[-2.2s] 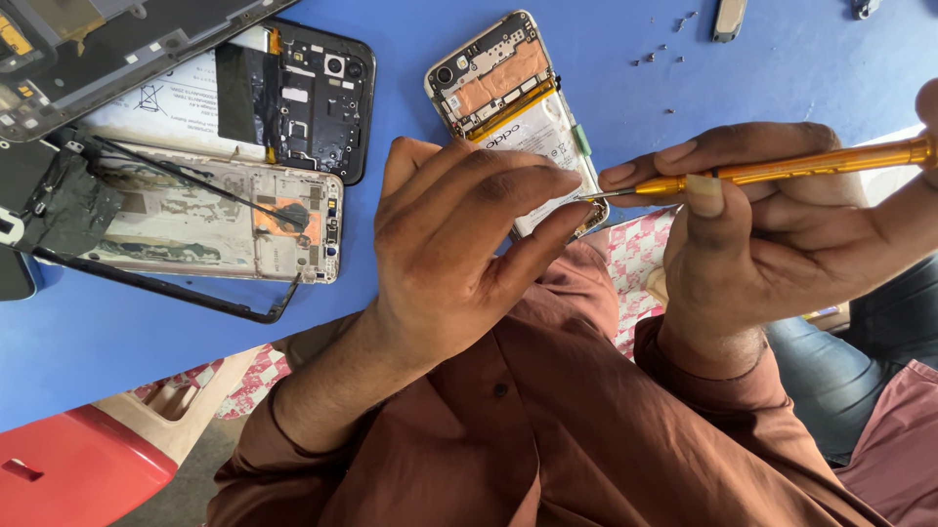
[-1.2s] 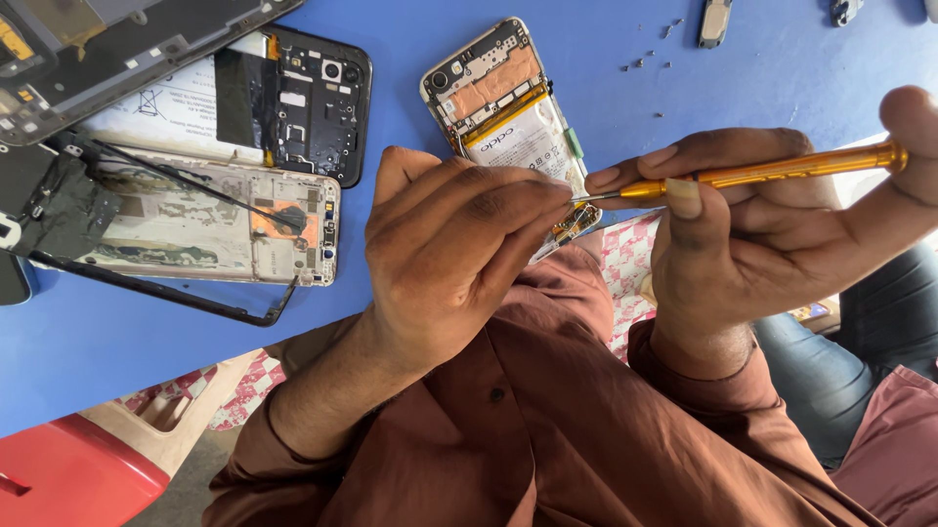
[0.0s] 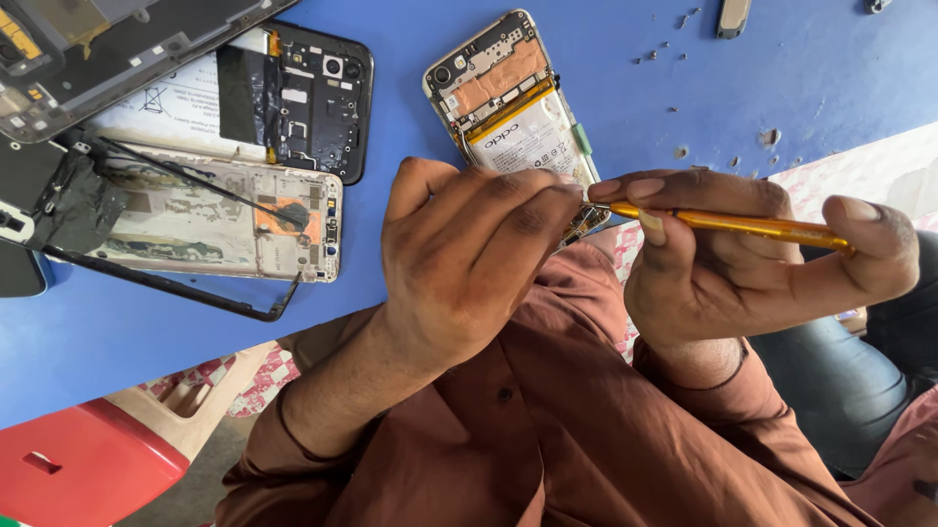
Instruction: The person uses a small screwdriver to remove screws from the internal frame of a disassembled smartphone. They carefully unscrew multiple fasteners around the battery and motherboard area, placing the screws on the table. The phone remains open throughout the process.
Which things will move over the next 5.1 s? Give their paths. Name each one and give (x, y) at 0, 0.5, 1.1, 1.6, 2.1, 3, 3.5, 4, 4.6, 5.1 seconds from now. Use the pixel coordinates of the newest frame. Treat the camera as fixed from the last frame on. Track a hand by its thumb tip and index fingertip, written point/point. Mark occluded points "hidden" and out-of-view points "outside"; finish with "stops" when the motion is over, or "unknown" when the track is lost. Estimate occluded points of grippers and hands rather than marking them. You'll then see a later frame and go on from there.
orange precision screwdriver: (718, 222) (742, 164) (735, 151) (728, 149) (736, 154) (730, 143) (772, 161) (719, 207) (702, 211) (706, 204)
left hand: (564, 214)/(566, 190) (577, 203)/(567, 164) (556, 202)/(549, 181) (554, 183)/(556, 181) (577, 174)/(570, 172) (573, 170)/(575, 155) (594, 169)/(592, 155) (585, 171)/(587, 165) (590, 182)/(591, 156) (577, 170)/(584, 157)
right hand: (659, 203)/(824, 188) (694, 155)/(857, 120) (682, 144)/(812, 108) (673, 145)/(839, 79) (679, 144)/(855, 87) (672, 144)/(819, 87) (716, 152)/(886, 101) (702, 240)/(653, 189) (793, 197)/(659, 224) (820, 188)/(656, 214)

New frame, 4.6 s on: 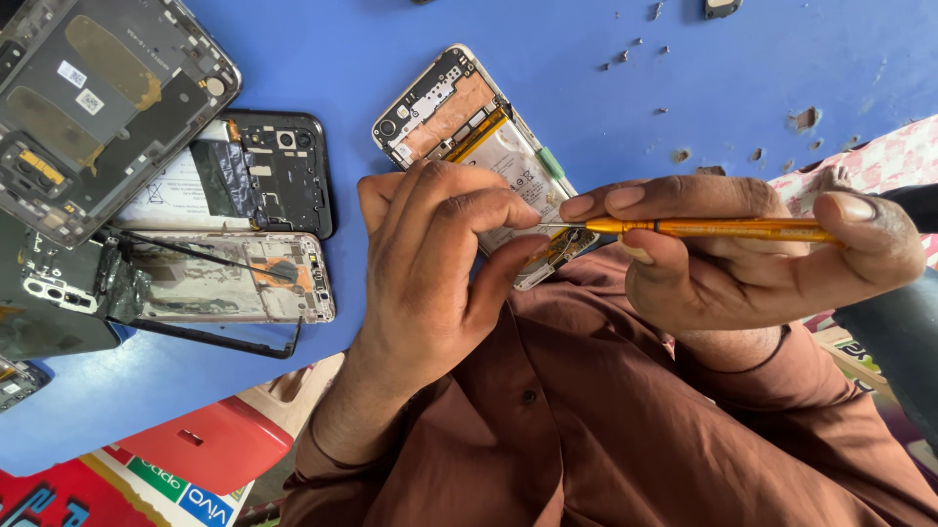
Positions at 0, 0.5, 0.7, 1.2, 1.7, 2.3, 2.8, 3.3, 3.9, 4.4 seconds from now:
orange precision screwdriver: (693, 228) (682, 231) (677, 241) (652, 263) (668, 243) (653, 227) (665, 241) (663, 233) (784, 133) (787, 125)
left hand: (537, 229)/(520, 214) (520, 220)/(513, 216) (516, 220)/(508, 218) (508, 220)/(505, 219) (518, 226)/(497, 219) (509, 236)/(477, 208) (526, 242)/(497, 211) (542, 245)/(498, 186) (495, 277)/(324, 163) (436, 309)/(335, 262)
right hand: (792, 212)/(651, 242) (805, 213)/(635, 240) (781, 239)/(620, 246) (729, 287)/(625, 268) (655, 250)/(642, 213) (639, 223)/(623, 191) (631, 234)/(643, 213) (633, 216)/(773, 217) (784, 144)/(933, 27) (825, 135)/(844, 60)

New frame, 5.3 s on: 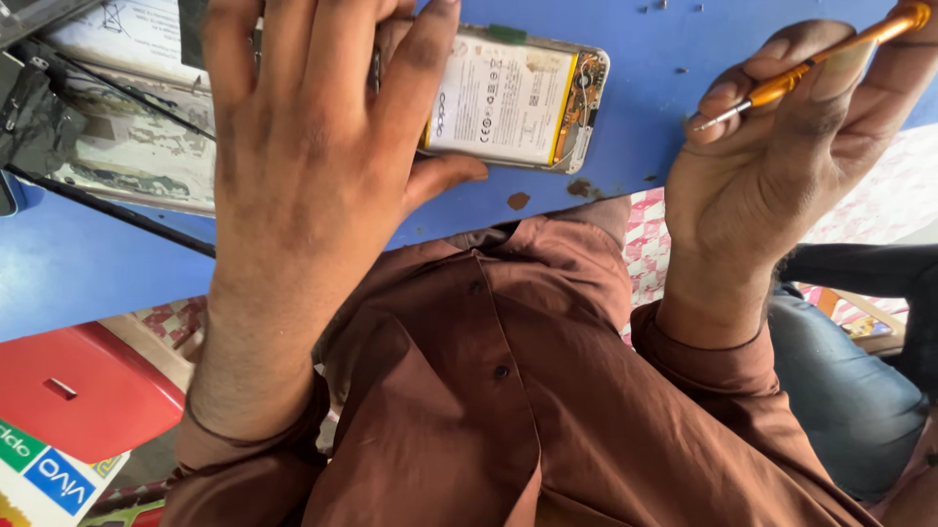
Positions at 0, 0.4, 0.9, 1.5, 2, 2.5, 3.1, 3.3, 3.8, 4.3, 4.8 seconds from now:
orange precision screwdriver: (809, 70) (830, 53) (830, 51) (758, 69) (668, 61) (641, 84) (652, 91) (640, 92) (627, 93) (620, 88) (617, 85)
open Oppo phone with white battery and copper shield: (476, 97) (468, 112) (490, 105) (512, 106) (546, 89) hidden hidden hidden hidden hidden hidden
left hand: (449, 187)/(424, 17) (448, 210)/(388, 59) (422, 243)/(345, 99) (427, 227)/(359, 117) (435, 176)/(406, 90) unknown
right hand: (842, 76)/(909, 1) (875, 55)/(875, 14) (813, 46)/(793, 25) (713, 64)/(695, 52) (673, 51)/(655, 51) (645, 78)/(632, 57) (629, 85)/(634, 63) (616, 82)/(637, 57) (609, 87)/(610, 75) (592, 76)/(596, 68) (591, 82)/(590, 87)

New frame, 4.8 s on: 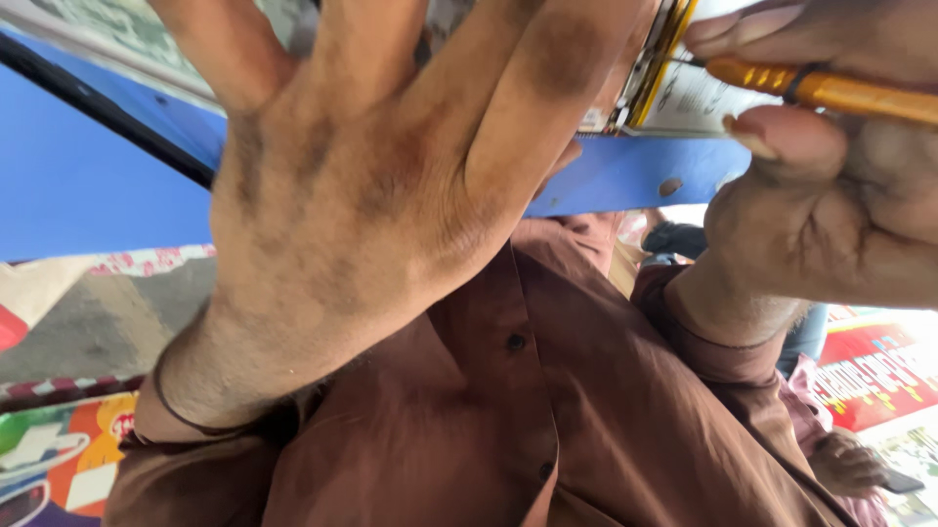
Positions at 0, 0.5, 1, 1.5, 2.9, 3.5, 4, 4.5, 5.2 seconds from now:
orange precision screwdriver: (835, 91) (875, 102) (887, 124) (853, 75) (837, 89) (839, 75) (782, 64) (759, 78) (761, 94)
open Oppo phone with white battery and copper shield: hidden hidden (744, 43) (734, 47) (701, 49) (702, 42) (705, 48) (687, 40) (696, 38)
right hand: (807, 76)/(770, 81) (788, 80)/(803, 61) (761, 97)/(836, 54) (708, 117)/(924, 12) unknown

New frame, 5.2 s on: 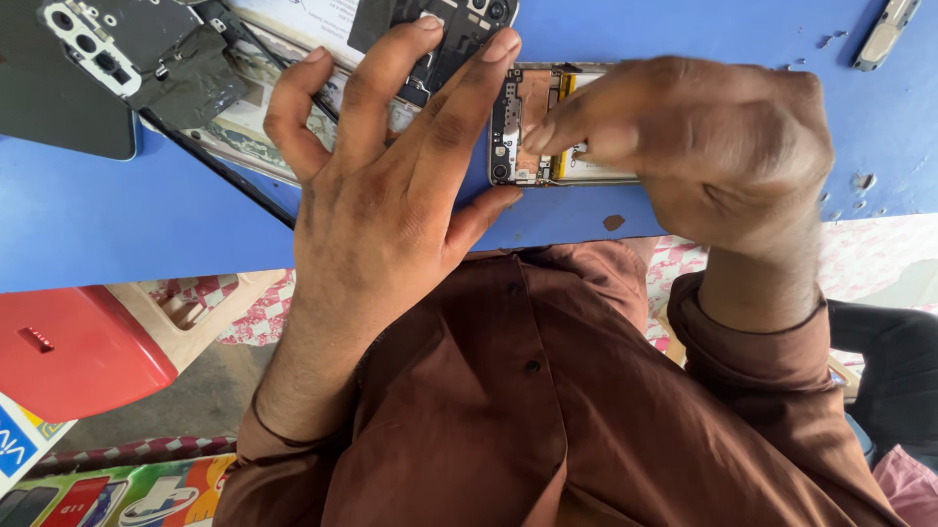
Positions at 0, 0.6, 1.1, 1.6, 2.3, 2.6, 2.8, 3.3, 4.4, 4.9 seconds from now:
orange precision screwdriver: (579, 148) (586, 137) (577, 135) (568, 132) (561, 138) (615, 113) hidden hidden hidden (586, 133)
open Oppo phone with white battery and copper shield: (586, 123) (585, 128) (590, 126) (586, 123) (588, 119) (602, 124) (603, 129) (610, 124) (617, 88) (610, 101)
left hand: (507, 199)/(485, 69) (506, 196)/(483, 77) (504, 199)/(484, 74) (506, 187)/(478, 68) (504, 191)/(475, 61) (502, 195)/(482, 72) (518, 189)/(497, 67) (522, 196)/(506, 81) (494, 159)/(514, 74) (493, 156)/(490, 87)
right hand: (557, 156)/(595, 117) (556, 146)/(594, 122) (554, 164)/(569, 153) (576, 115)/(569, 113) (578, 114)/(589, 88) (582, 110)/(586, 59) (595, 121)/(576, 84) (609, 114)/(623, 107) (600, 162)/(603, 123) (577, 180)/(596, 147)

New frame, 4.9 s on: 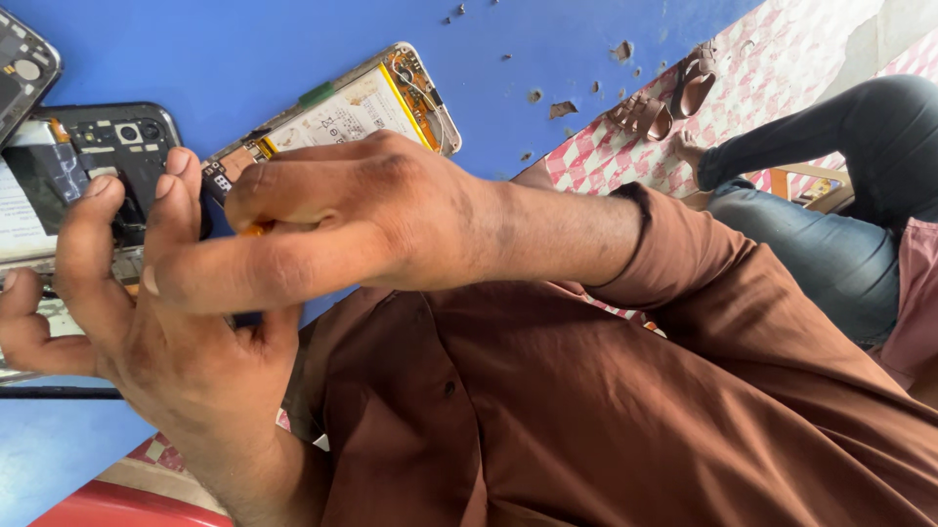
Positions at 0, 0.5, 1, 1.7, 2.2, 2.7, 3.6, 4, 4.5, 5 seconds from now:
orange precision screwdriver: (256, 228) hidden hidden (302, 133) (276, 143) (245, 191) (254, 187) (230, 205) outside outside
open Oppo phone with white battery and copper shield: (330, 139) (318, 122) (313, 128) (299, 163) (278, 167) (277, 163) (265, 160) (271, 157) (308, 157) (310, 167)
left hand: (257, 258)/(195, 214) (290, 264)/(182, 202) (271, 258)/(189, 208) (291, 271)/(153, 194) (273, 260)/(141, 196) (271, 261)/(148, 196) (257, 256)/(128, 189) (259, 258)/(122, 186) (285, 261)/(155, 195) (283, 264)/(153, 198)
right hand: (317, 248)/(236, 260) (311, 169)/(206, 204) (296, 211)/(193, 222) (314, 143)/(258, 34) (290, 150)/(234, 39) (250, 189)/(219, 186) (252, 167)/(231, 180) (268, 162)/(213, 141) outside outside

